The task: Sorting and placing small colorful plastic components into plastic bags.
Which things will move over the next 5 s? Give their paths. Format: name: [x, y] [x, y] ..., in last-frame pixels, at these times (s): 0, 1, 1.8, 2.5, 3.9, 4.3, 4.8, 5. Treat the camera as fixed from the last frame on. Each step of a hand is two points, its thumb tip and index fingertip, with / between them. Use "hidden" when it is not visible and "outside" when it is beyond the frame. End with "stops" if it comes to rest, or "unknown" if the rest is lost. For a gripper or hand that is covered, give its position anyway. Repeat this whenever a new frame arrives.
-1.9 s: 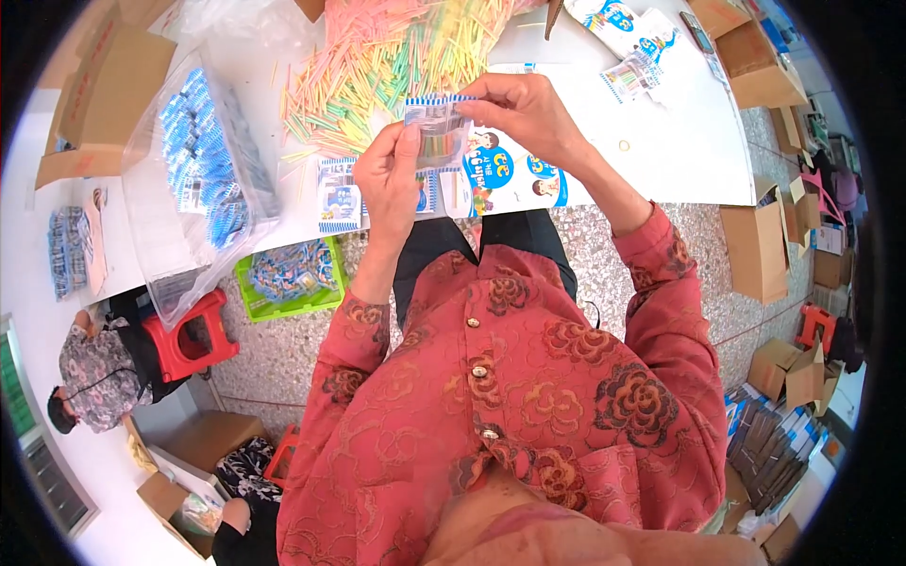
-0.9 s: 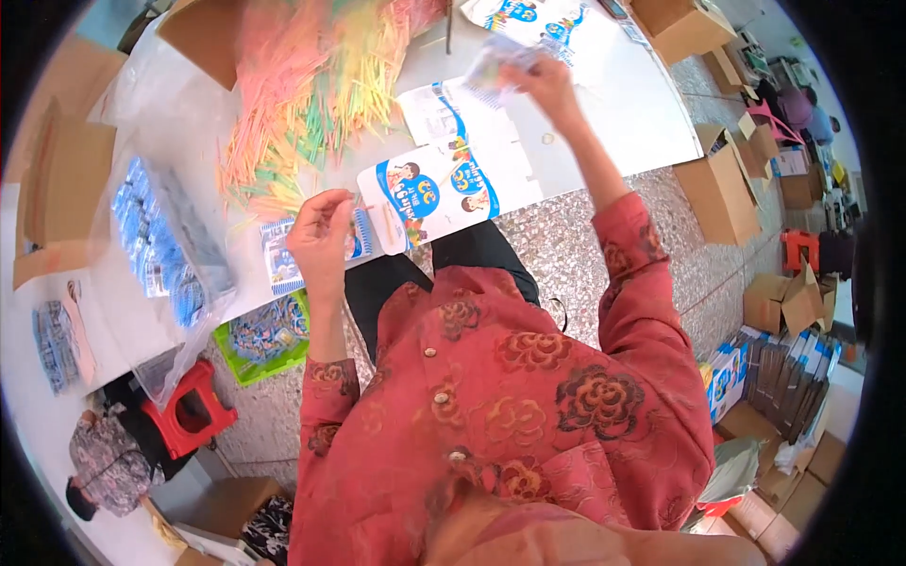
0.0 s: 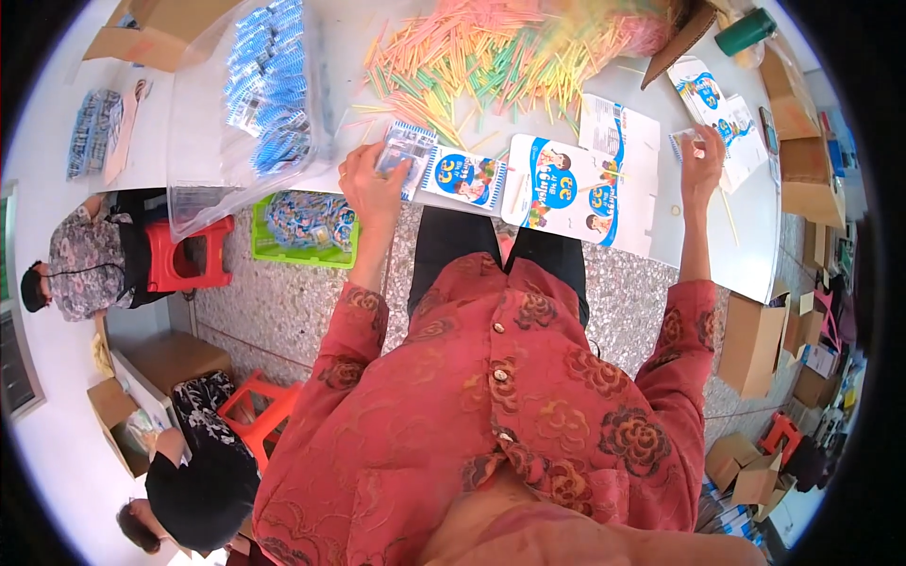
clear bag with blue-striped edges: [405, 157] [435, 171] [453, 188] [421, 191] [395, 197] [398, 198] stops
left hand: [402, 165]/[380, 147] [423, 172]/[411, 166] [455, 182]/[441, 186] [436, 197]/[422, 204] [416, 205]/[408, 207] [418, 203]/[413, 203] stops
right hand: [683, 136]/[692, 124] [441, 156]/[446, 146] [478, 188]/[469, 158] [479, 122]/[467, 108] [452, 37]/[422, 30] [441, 43]/[427, 36] [439, 35]/[432, 30] [473, 29]/[482, 29]

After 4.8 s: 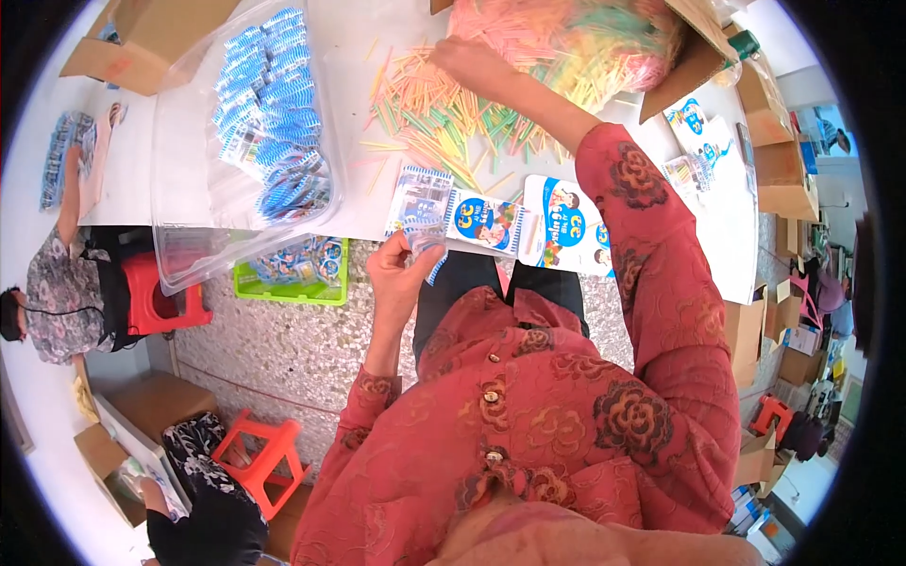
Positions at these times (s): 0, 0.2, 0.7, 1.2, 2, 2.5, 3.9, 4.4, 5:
clear bag with blue-striped edges: [426, 245] [431, 244] [459, 232] [491, 219] [552, 210] [575, 179] [519, 162] [518, 169] [529, 181]
bunch of pink plastic sticks: hidden [502, 50] [537, 136] [576, 135] [598, 176] [598, 166] [519, 159] [518, 168] [533, 175]
left hand: [437, 249]/[431, 242] [441, 248]/[435, 240] [469, 239]/[459, 239] [493, 223]/[477, 228] [541, 217]/[533, 213] [562, 191]/[555, 185] [523, 173]/[520, 156] [522, 182]/[520, 163] [531, 192]/[529, 177]
right hand: [447, 66]/[440, 60] [486, 62]/[493, 62] [528, 146]/[535, 148] [563, 139]/[561, 146] [580, 193]/[584, 195] [598, 155]/[586, 148] [552, 186]/[555, 170] [533, 202]/[545, 186] [549, 195]/[550, 186]

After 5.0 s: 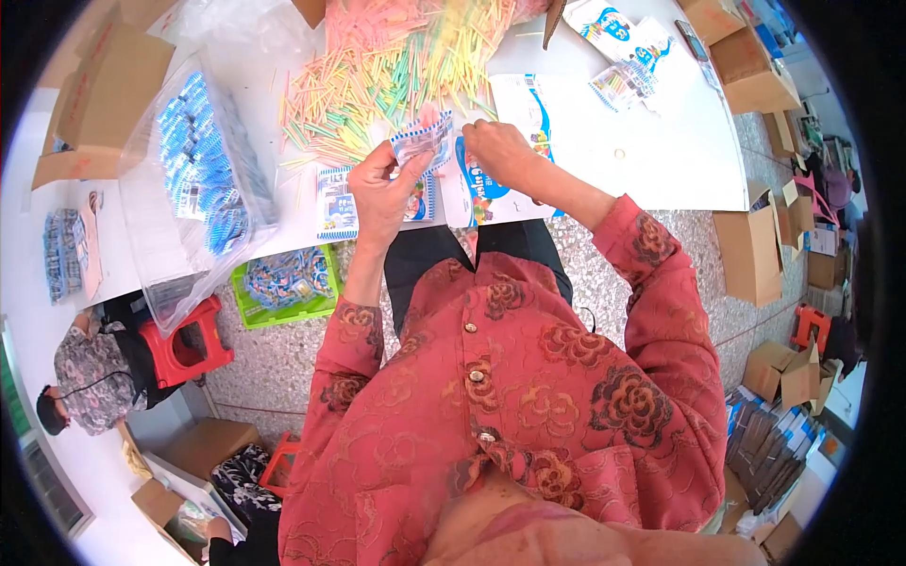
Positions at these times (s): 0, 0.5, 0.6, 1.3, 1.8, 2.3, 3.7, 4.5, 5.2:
clear bag with blue-striped edges: [422, 146] [433, 149] [434, 147] [441, 156] [443, 148] [450, 151] [461, 148] [610, 87] [608, 90]
bunch of pink plastic sticks: [423, 139] [434, 141] [436, 143] [441, 153] [445, 150] [450, 153] [461, 158] [605, 90] [607, 92]
left hand: [426, 155]/[422, 141] [431, 158]/[426, 157] [433, 161]/[429, 158] [445, 163]/[444, 155] [444, 163]/[440, 146] [450, 166]/[446, 151] [426, 147]/[427, 142] [353, 180]/[350, 171] [346, 212]/[313, 200]
right hand: [476, 151]/[474, 142] [483, 131]/[482, 127] [485, 101]/[484, 96] [449, 133]/[439, 123] [537, 142]/[527, 124] [536, 138]/[534, 133] [486, 128]/[481, 117] [611, 80]/[618, 80] [527, 99]/[524, 73]

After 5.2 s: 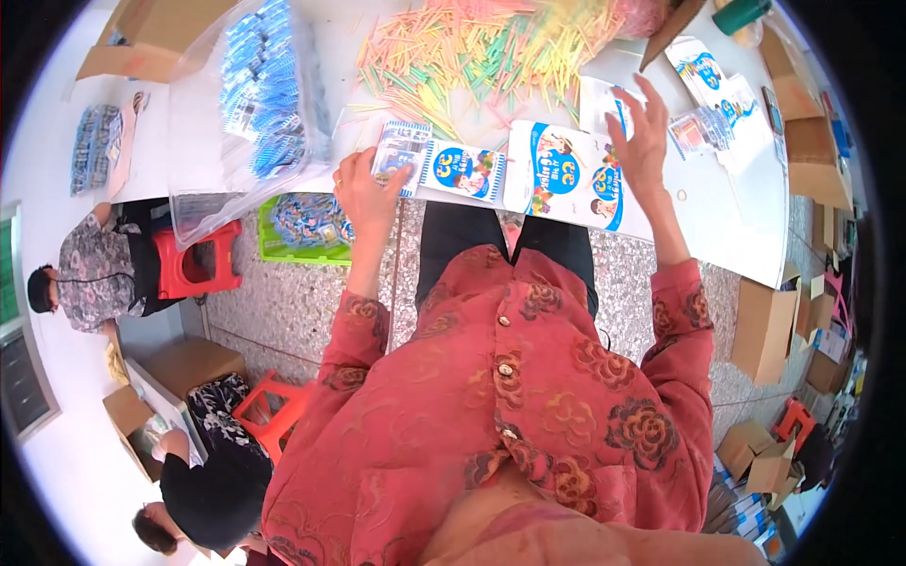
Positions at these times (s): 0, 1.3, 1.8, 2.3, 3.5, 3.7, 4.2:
clear bag with blue-striped edges: [401, 156] [420, 154] [440, 172] [402, 181] stops
left hand: [402, 171]/[371, 149] [420, 170]/[413, 168] [442, 178]/[431, 180] [406, 188]/[395, 191] stops
right hand: [612, 114]/[617, 89] [431, 153]/[430, 135] [464, 173]/[460, 157] [466, 108]/[460, 98] [401, 116]/[396, 113] [402, 121]/[398, 120] [423, 104]/[420, 102]

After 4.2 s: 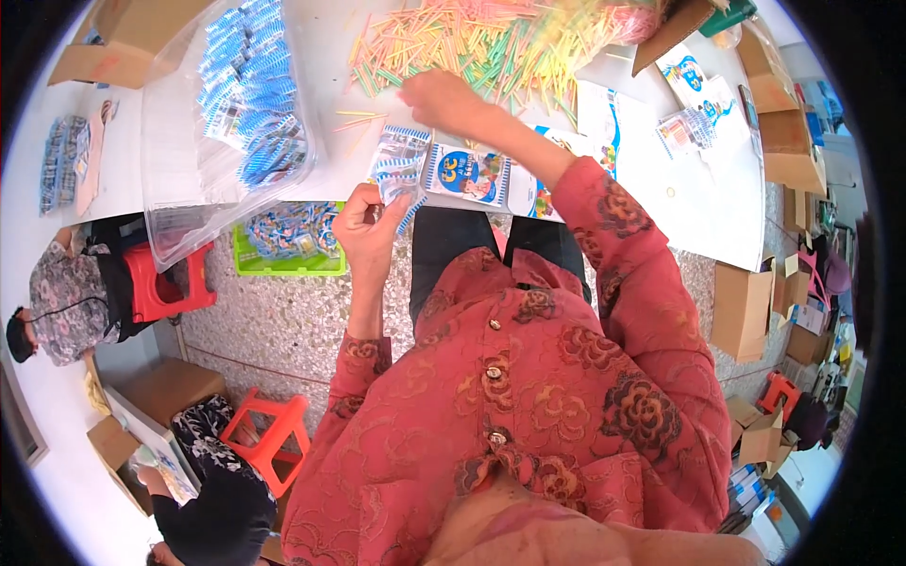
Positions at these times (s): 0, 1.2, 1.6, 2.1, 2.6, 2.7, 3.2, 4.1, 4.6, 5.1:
clear bag with blue-striped edges: [399, 187] [489, 168] [500, 169] [508, 156] [512, 139] [514, 132] [527, 138] [679, 133] [673, 132] [684, 132]
clear bag with blue-striped edges: [403, 146] [403, 146] [403, 146] [403, 146] [403, 146] [403, 146] [403, 146] [395, 160] [394, 158] [415, 160]
bunch of pink plastic sticks: [409, 91] [541, 116] [537, 125] [526, 128] [509, 148] [512, 145] [528, 148] [675, 137] [672, 134] [683, 134]
left hand: [403, 197]/[392, 201] [478, 175]/[468, 173] [480, 173]/[472, 170] [494, 164]/[493, 154] [489, 141]/[503, 133] [477, 133]/[498, 130] [481, 144]/[484, 141] [385, 171]/[362, 153] [393, 170]/[366, 155] [393, 164]/[386, 161]
right hand: [417, 106]/[414, 103] [515, 137]/[509, 126] [516, 147]/[508, 136] [521, 125]/[500, 105] [541, 91]/[521, 64] [535, 109]/[523, 91] [549, 139]/[548, 135] [679, 126]/[688, 126] [670, 122]/[681, 108] [482, 152]/[480, 119]

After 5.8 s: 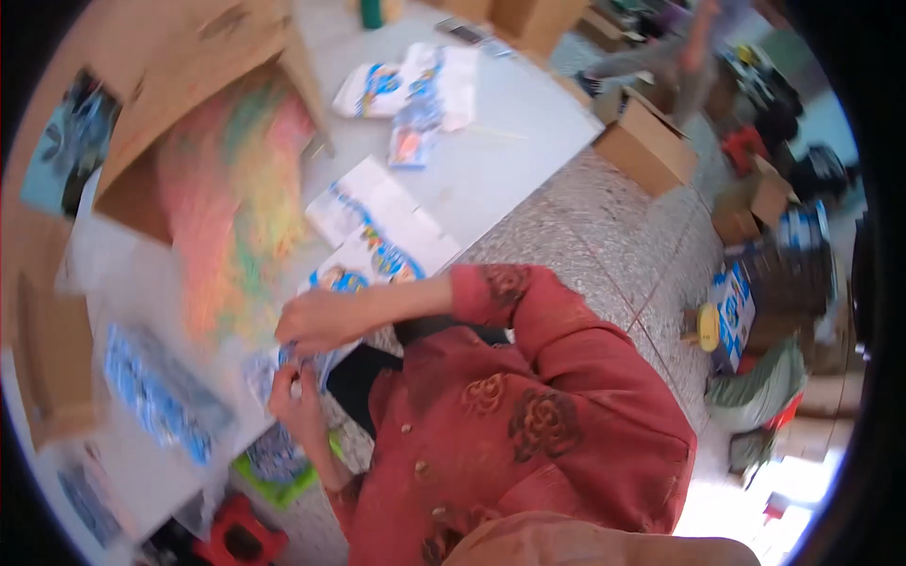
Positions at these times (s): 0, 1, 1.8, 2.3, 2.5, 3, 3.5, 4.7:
clear bag with blue-striped edges: [294, 362] [298, 366] [265, 402] [267, 399] [267, 393] [266, 394] [276, 377] [299, 330]
bunch of orange plastic sticks: hidden hidden hidden hidden hidden [202, 295] [274, 245] [260, 284]
left hand: [303, 369]/[297, 371] [313, 359]/[310, 365] [277, 402]/[275, 411] [283, 398]/[281, 405] [282, 393]/[279, 401] [282, 393]/[279, 401] [287, 377]/[281, 388] [305, 331]/[299, 336]
right hand: [300, 359]/[296, 345] [309, 350]/[287, 348] [227, 302]/[220, 296] [208, 293]/[199, 307] [211, 298]/[205, 306] [216, 296]/[209, 300] [271, 255]/[275, 250] [266, 308]/[261, 301]

